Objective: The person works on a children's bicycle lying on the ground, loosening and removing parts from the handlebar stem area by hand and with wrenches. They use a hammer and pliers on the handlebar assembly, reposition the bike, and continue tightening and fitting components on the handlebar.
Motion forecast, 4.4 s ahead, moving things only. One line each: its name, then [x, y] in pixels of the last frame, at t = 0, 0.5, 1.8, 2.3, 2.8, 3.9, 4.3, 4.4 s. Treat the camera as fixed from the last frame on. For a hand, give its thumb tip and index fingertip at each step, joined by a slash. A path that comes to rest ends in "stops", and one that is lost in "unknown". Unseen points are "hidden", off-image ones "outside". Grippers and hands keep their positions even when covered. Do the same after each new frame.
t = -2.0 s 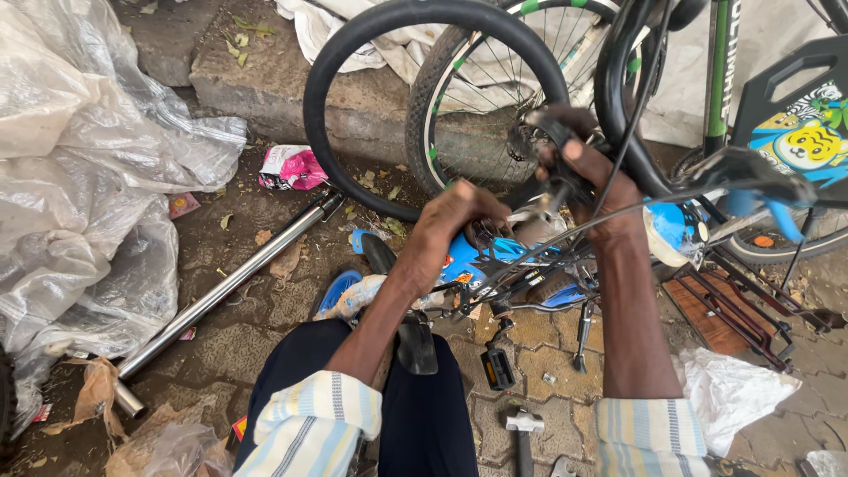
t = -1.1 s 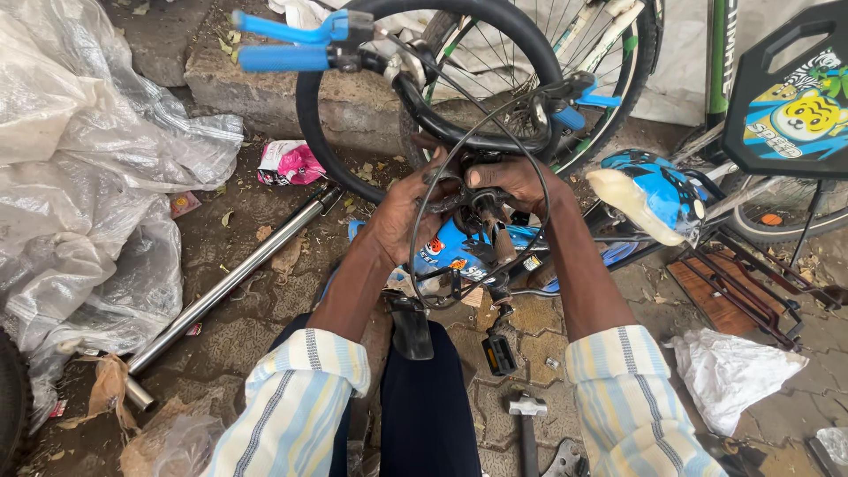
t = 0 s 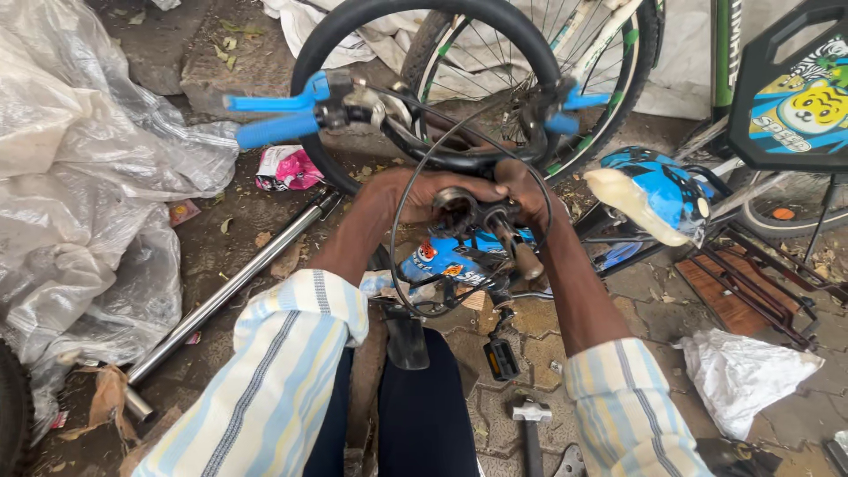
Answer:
black handlebar with blue grips and stem: [457, 159] [451, 169] [417, 166] [412, 178] [421, 142] [387, 134] [405, 148] [412, 150]
blue children's bicycle: [530, 262] [537, 260] [523, 254] [518, 258] [512, 264] [519, 257] [524, 259] [528, 259]
left hand: [487, 196]/[498, 190] [488, 200]/[502, 182] [466, 181]/[454, 157] [473, 182]/[456, 131] [468, 159]/[458, 149] [440, 142]/[436, 134] [448, 157]/[445, 140] [447, 160]/[442, 141]
right hand: [484, 181]/[466, 156] [507, 168]/[484, 165] [510, 232]/[520, 209] [519, 222]/[506, 212] [528, 211]/[517, 204] [530, 244]/[487, 211] [541, 255]/[491, 234] [551, 255]/[502, 231]

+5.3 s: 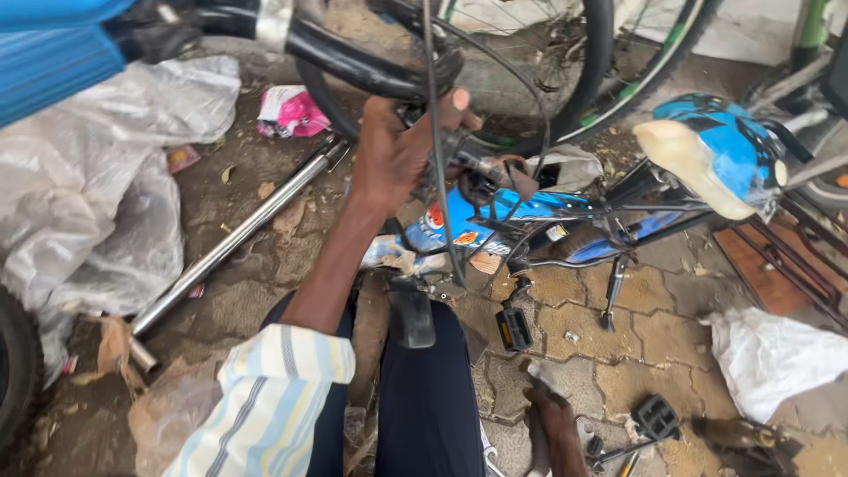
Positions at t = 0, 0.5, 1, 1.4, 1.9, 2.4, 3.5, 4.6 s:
black handlebar with blue grips and stem: [417, 87] [414, 96] [418, 95] [414, 107] [417, 111] [414, 111] [396, 122] [405, 94]
steel hammer with dark handle: [541, 404] [671, 211] [616, 123] [562, 154] [560, 157] [623, 132] [579, 285] [523, 400]
left hand: [458, 103]/[459, 83] [456, 108]/[458, 102] [462, 112]/[468, 117] [458, 115]/[461, 114] [460, 119]/[460, 121] [458, 119]/[462, 112] [448, 120]/[458, 130] [472, 101]/[459, 70]
right hand: [526, 385]/[533, 387] [650, 238]/[690, 182] [610, 155]/[629, 110] [553, 189]/[569, 158] [562, 182]/[577, 154] [598, 183]/[600, 154] [587, 277]/[576, 274] [556, 173]/[510, 166]

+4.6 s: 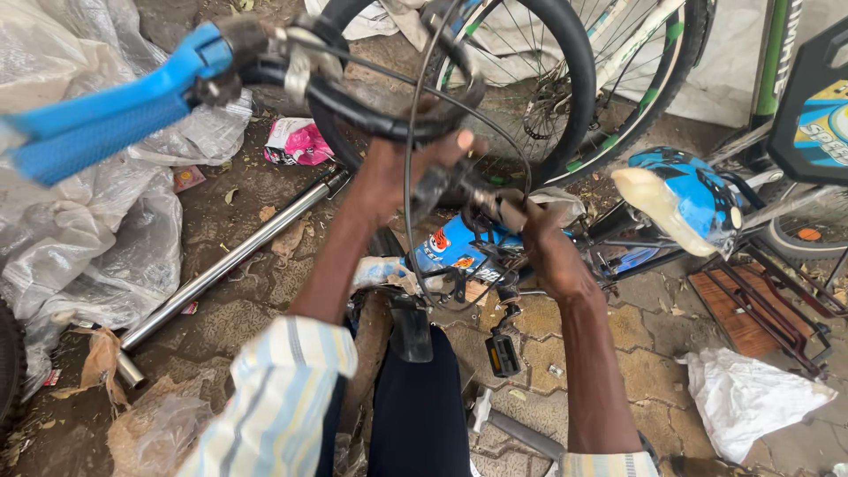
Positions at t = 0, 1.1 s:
black handlebar with blue grips and stem: [411, 130] [435, 90]
left hand: [472, 140]/[460, 112] [470, 123]/[463, 79]
right hand: [545, 208]/[502, 200] [505, 211]/[493, 199]

